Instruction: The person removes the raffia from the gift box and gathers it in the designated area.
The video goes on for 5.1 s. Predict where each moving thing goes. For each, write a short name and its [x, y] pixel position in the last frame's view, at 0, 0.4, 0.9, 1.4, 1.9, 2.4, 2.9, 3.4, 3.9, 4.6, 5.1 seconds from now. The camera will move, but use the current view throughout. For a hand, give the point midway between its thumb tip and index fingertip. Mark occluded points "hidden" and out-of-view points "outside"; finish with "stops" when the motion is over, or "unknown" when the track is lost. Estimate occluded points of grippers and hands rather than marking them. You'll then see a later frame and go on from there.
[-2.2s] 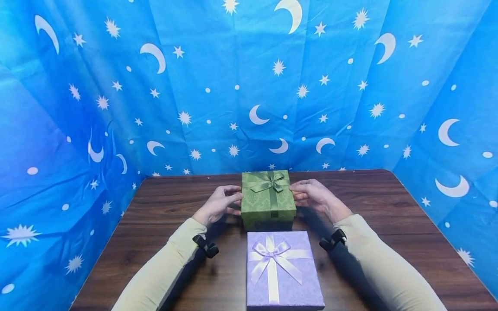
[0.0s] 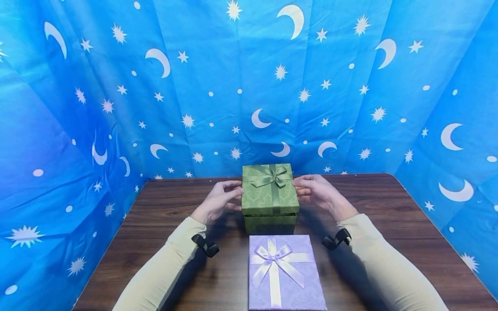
green gift box lid with ribbon bow: [269, 187] [269, 185] [269, 183] [270, 181] [269, 179] [269, 178] [268, 176] [266, 177] [265, 176] [267, 173] [265, 171]
left hand: [246, 186] [246, 185] [246, 183] [246, 181] [245, 179] [244, 178] [243, 176] [241, 176] stops
right hand: [296, 183] [296, 181] [297, 179] [298, 176] [298, 173] stops

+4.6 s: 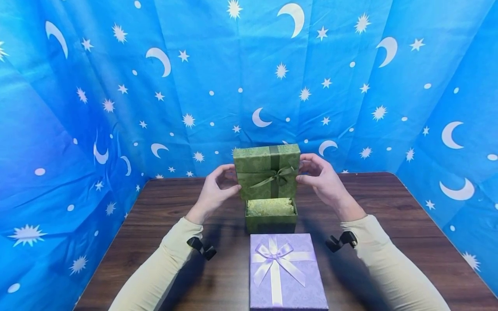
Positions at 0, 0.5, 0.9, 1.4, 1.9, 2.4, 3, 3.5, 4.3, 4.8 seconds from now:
green gift box lid with ribbon bow: [268, 172] [266, 170] [267, 171] [269, 171] [269, 174] [268, 178] stops
right hand: [300, 170] [299, 170] [300, 171] [303, 171] [303, 174] [302, 177] [299, 180] [300, 183] [302, 185] [308, 178]

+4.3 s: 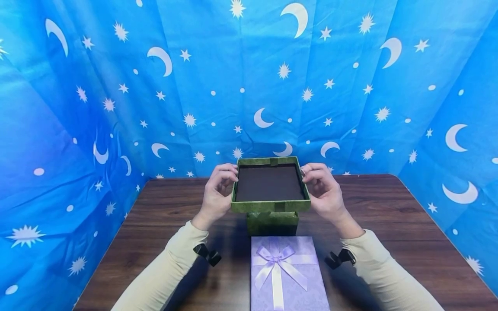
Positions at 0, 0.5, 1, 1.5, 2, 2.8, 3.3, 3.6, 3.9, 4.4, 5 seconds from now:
left hand: [243, 186] [242, 183] [243, 184] [243, 183] [244, 184] [245, 185] [245, 186] [244, 185] [246, 183] [242, 173] [247, 178]
right hand: [305, 187] [311, 180] [313, 170] [312, 167] [310, 169] [303, 176] [303, 180] [302, 179] [302, 179] [306, 178] [307, 178]

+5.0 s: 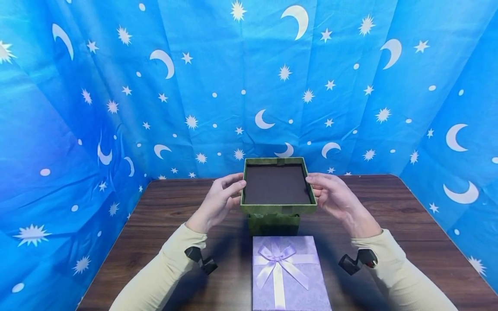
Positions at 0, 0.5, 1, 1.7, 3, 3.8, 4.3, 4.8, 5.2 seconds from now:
green gift box lid with ribbon bow: [277, 185] [270, 184] [257, 183] [240, 184] [220, 191] [213, 194] [208, 197] [205, 202] [205, 205]
left hand: [249, 178] [243, 177] [232, 176] [218, 179] [200, 185] [194, 189] [189, 191] [187, 195] [187, 198]
right hand: [307, 178] [300, 178] [288, 176] [270, 177] [249, 185] [241, 187] [235, 193] [234, 198] [235, 200]

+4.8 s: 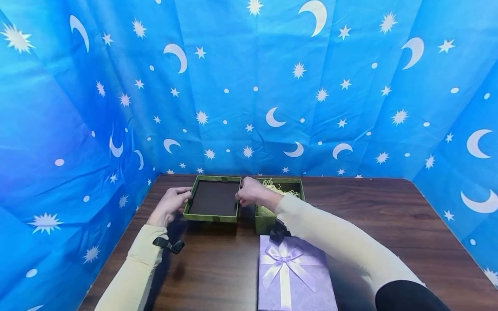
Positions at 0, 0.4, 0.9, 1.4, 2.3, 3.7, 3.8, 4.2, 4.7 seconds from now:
green gift box lid with ribbon bow: [213, 199] [213, 202] [212, 205] [212, 207] [212, 209] [213, 212] stops
left hand: [196, 191] [195, 194] [195, 198] [195, 200] [196, 203] [196, 207] stops
right hand: [243, 197] [244, 198] [243, 201] [241, 202] [235, 201] stops

